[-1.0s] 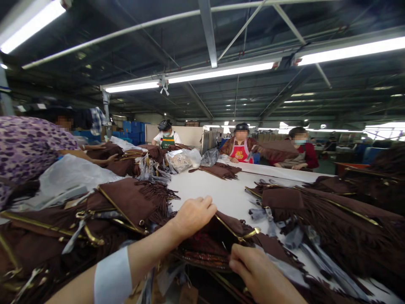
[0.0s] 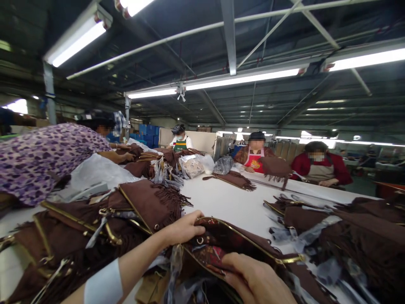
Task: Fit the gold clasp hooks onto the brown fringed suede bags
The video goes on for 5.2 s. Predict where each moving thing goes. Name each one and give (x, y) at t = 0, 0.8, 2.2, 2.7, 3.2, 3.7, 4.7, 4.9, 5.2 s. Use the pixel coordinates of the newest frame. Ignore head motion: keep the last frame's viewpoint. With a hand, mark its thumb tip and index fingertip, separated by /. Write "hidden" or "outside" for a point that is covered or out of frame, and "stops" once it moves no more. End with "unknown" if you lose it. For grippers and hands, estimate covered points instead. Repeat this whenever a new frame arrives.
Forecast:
brown fringed suede bag: (237, 252) (229, 243) (229, 250) (234, 245) (221, 233) (222, 235) (226, 238) (225, 238) (223, 236)
left hand: (202, 234)/(206, 226) (201, 227)/(200, 222) (201, 225)/(200, 233) (228, 250)/(224, 255) (224, 243)/(218, 248) (222, 235)/(214, 238) (215, 242)/(212, 250) (214, 241)/(211, 250) (212, 234)/(211, 244)

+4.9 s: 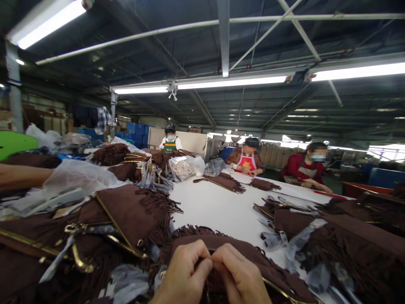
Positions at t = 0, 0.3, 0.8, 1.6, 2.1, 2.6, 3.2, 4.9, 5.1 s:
brown fringed suede bag: (221, 258) (217, 255) (217, 256) (219, 255) (231, 270) (224, 265) (225, 269) (218, 274) (224, 254)
left hand: (209, 264)/(205, 275) (206, 255)/(205, 267) (206, 259)/(207, 271) (203, 261)/(204, 272) (197, 268)/(208, 265) (209, 257)/(214, 275) (195, 279)/(216, 277) (163, 248)/(171, 237) (186, 235)/(191, 237)
right hand: (216, 261)/(212, 277) (217, 254)/(212, 260) (215, 256)/(213, 267) (212, 260)/(210, 273) unknown

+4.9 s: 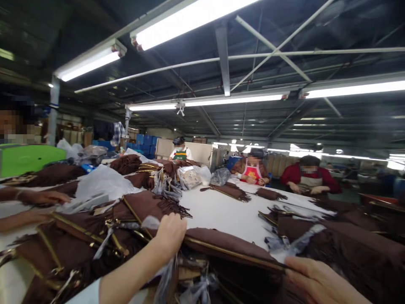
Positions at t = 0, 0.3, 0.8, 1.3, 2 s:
brown fringed suede bag: (225, 247) (228, 236) (158, 200) stops
brown fringed suede bag: hidden (258, 288) (252, 266) (256, 274) (245, 261)
left hand: (182, 236)/(187, 229) (199, 229)/(202, 231) (145, 198)/(149, 201) (218, 270)/(228, 272) (193, 243)/(198, 250)

